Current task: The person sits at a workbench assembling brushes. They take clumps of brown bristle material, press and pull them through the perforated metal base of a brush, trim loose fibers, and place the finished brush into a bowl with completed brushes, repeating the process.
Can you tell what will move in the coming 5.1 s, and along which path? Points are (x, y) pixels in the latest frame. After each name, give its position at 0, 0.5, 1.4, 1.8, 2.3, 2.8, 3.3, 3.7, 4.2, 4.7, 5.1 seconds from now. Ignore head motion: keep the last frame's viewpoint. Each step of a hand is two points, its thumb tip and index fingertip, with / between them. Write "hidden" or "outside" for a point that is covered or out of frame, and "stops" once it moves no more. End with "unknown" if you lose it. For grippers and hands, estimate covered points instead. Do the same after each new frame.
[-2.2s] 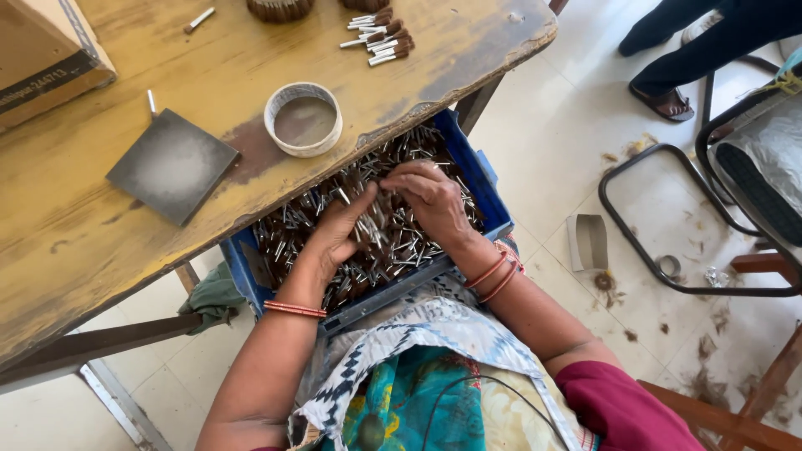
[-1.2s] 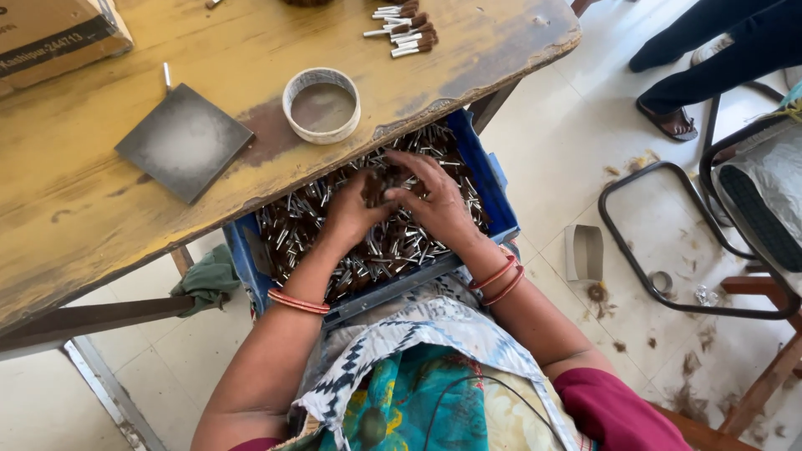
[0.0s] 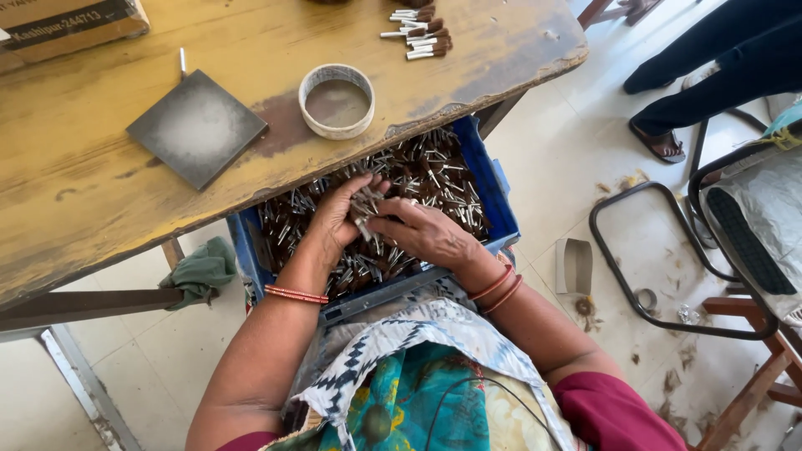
bunch of brown brush heads with metal ferrules: (365, 204) (384, 183) (388, 195) (383, 205) (380, 194) (388, 187) (387, 206) (396, 198) (384, 201) (382, 205) (374, 201)
left hand: (369, 177)/(373, 175) (399, 197)/(397, 188) (396, 215)/(395, 185) (395, 189)/(403, 186) (398, 210)/(393, 189) (407, 198)/(406, 186) (408, 194)/(410, 187) (416, 219)/(423, 197) (395, 184)/(401, 178) (399, 195)/(401, 176) (376, 172)/(379, 171)
right hand: (387, 239)/(367, 225) (405, 192)/(404, 173) (393, 206)/(396, 165) (423, 188)/(416, 176) (401, 210)/(386, 197) (406, 193)/(406, 169) (433, 188)/(431, 175) (386, 238)/(400, 154) (419, 192)/(411, 180) (383, 237)/(379, 172) (397, 231)/(382, 217)

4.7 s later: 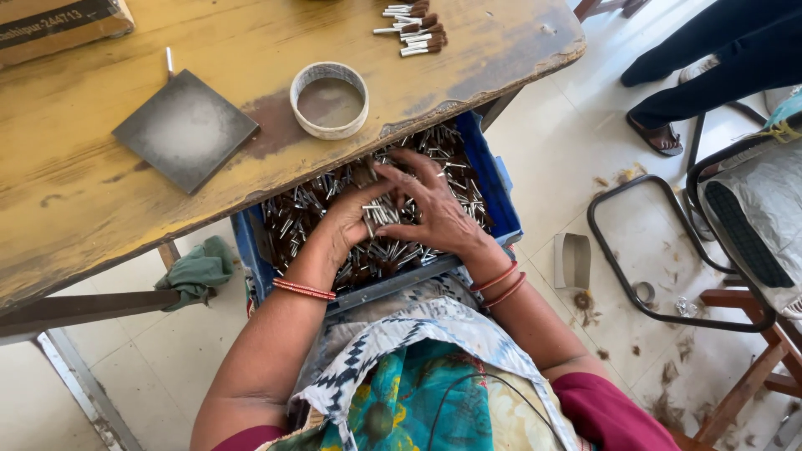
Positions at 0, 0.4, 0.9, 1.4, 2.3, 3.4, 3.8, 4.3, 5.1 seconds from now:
bunch of brown brush heads with metal ferrules: (377, 203) (369, 199) (388, 208) (378, 199) (382, 210) (380, 186) (382, 184) (380, 194) (387, 205)
left hand: (394, 192)/(397, 173) (371, 170)/(373, 168) (405, 209)/(412, 188) (395, 187)/(395, 177) (401, 199)/(407, 179) (390, 171)/(400, 171) (402, 200)/(401, 174) (394, 177)/(394, 167) (405, 198)/(408, 180)
right hand: (378, 235)/(373, 170) (392, 229)/(377, 215) (376, 232)/(373, 169) (408, 198)/(400, 185) (372, 244)/(376, 162) (401, 199)/(398, 183) (382, 226)/(388, 161) (403, 199)/(402, 186) (381, 235)/(383, 169)

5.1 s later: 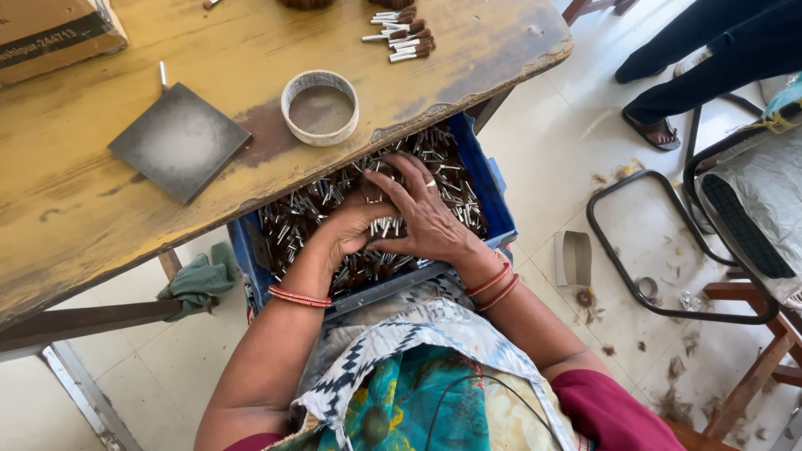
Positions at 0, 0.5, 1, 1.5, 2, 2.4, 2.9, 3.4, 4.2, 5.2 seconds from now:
bunch of brown brush heads with metal ferrules: (380, 209) (379, 205) (377, 191) (398, 201) (379, 189) (400, 200) (373, 188) (369, 192) (387, 192) (388, 193)
left hand: (398, 201)/(400, 184) (398, 206)/(393, 177) (396, 205)/(395, 180) (417, 215)/(410, 166) (396, 186)/(394, 178) (410, 219)/(405, 158) (386, 179)/(385, 171) (387, 185)/(391, 177) (404, 208)/(387, 157) (404, 207)/(390, 165)
right hand: (374, 239)/(372, 174) (377, 245)/(371, 171) (379, 236)/(376, 168) (414, 180)/(409, 176) (401, 197)/(399, 182) (403, 184)/(399, 182) (408, 193)/(407, 182) (386, 223)/(376, 183) (404, 191)/(407, 165) (399, 205)/(401, 163)

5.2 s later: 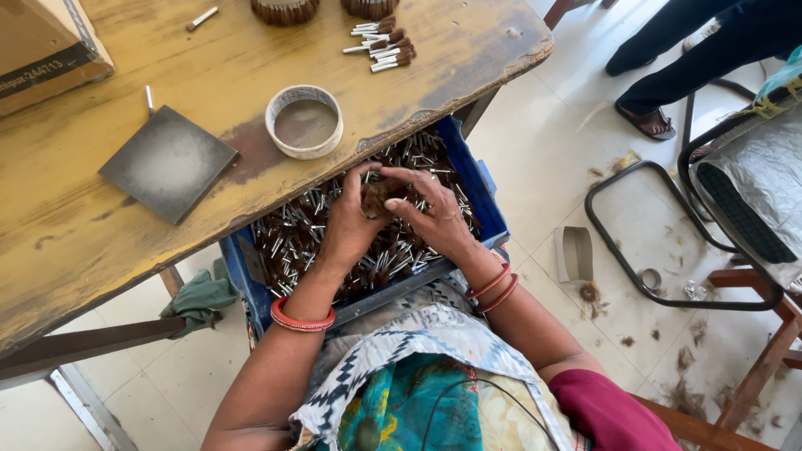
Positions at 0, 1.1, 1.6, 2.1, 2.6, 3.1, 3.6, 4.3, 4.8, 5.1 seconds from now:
bunch of brown brush heads with metal ferrules: (380, 197) (367, 211) (369, 210) (388, 211) (319, 125) (270, 111) (274, 103) stops
bunch of brown brush heads with metal ferrules: hidden hidden hidden hidden hidden hidden hidden (361, 216) (355, 200) (342, 190)
left hand: (396, 210)/(379, 169) (391, 225)/(389, 201) (390, 221)/(387, 200) (404, 256)/(380, 170) (414, 262)/(412, 243) (418, 274)/(426, 264) (360, 211)/(352, 199) (366, 249)/(338, 198) (350, 186)/(370, 194) (355, 196)/(357, 197)
right hand: (389, 208)/(389, 166) (361, 251)/(343, 194) (365, 248)/(347, 190) (367, 231)/(373, 214) (290, 94)/(303, 91) (232, 137)/(207, 64) (352, 216)/(350, 194) (380, 255)/(369, 206) (364, 227)/(377, 197) (353, 229)/(368, 193)

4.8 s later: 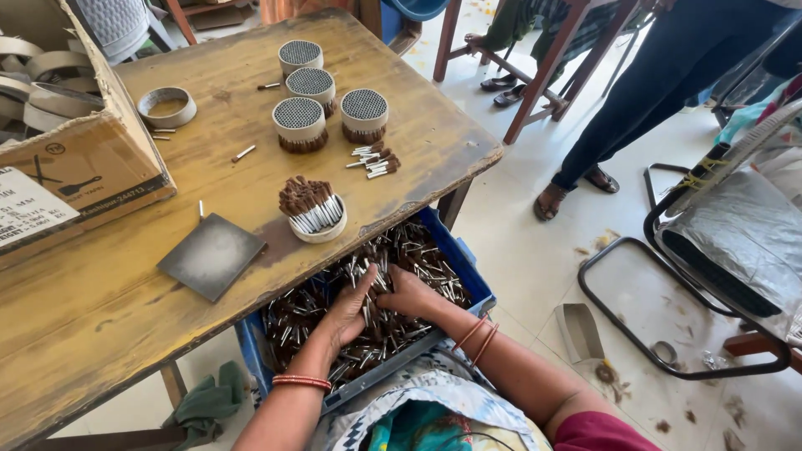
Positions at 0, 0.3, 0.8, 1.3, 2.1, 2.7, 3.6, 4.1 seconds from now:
bunch of brown brush heads with metal ferrules: (370, 278) (358, 271) (367, 294) (365, 295) (374, 296) (370, 283) (360, 288) (370, 286)
left hand: (365, 266)/(382, 272) (369, 275)/(370, 277) (388, 303)/(388, 291) (380, 312)/(376, 299) (390, 311)/(387, 290) (388, 298)/(373, 269) (379, 288)/(373, 279) (385, 298)/(375, 277)
right hand: (379, 302)/(389, 275) (370, 303)/(380, 271) (390, 264)/(386, 258) (366, 296)/(360, 283) (377, 287)/(372, 279) (368, 290)/(360, 261) (385, 272)/(376, 265) (372, 280)/(363, 266)

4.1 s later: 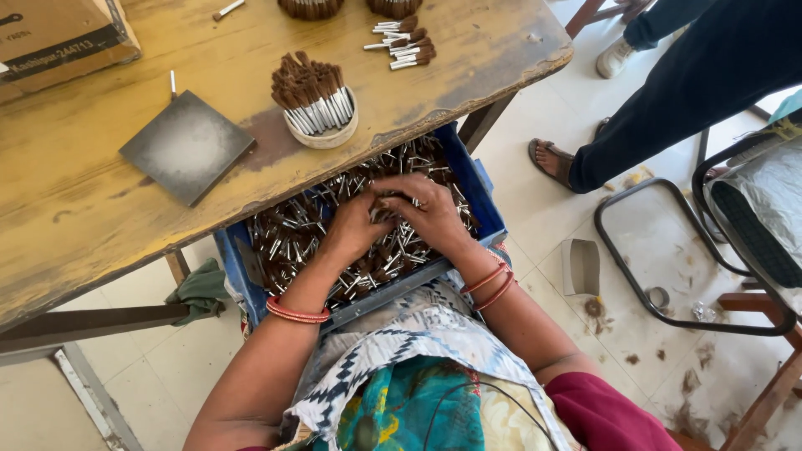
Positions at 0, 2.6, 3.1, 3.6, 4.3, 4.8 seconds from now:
right hand: (386, 203)/(379, 185) (414, 204)/(415, 197) (406, 195)/(407, 191) (395, 190)/(398, 184) (425, 168)/(412, 173) (416, 172)/(411, 166)

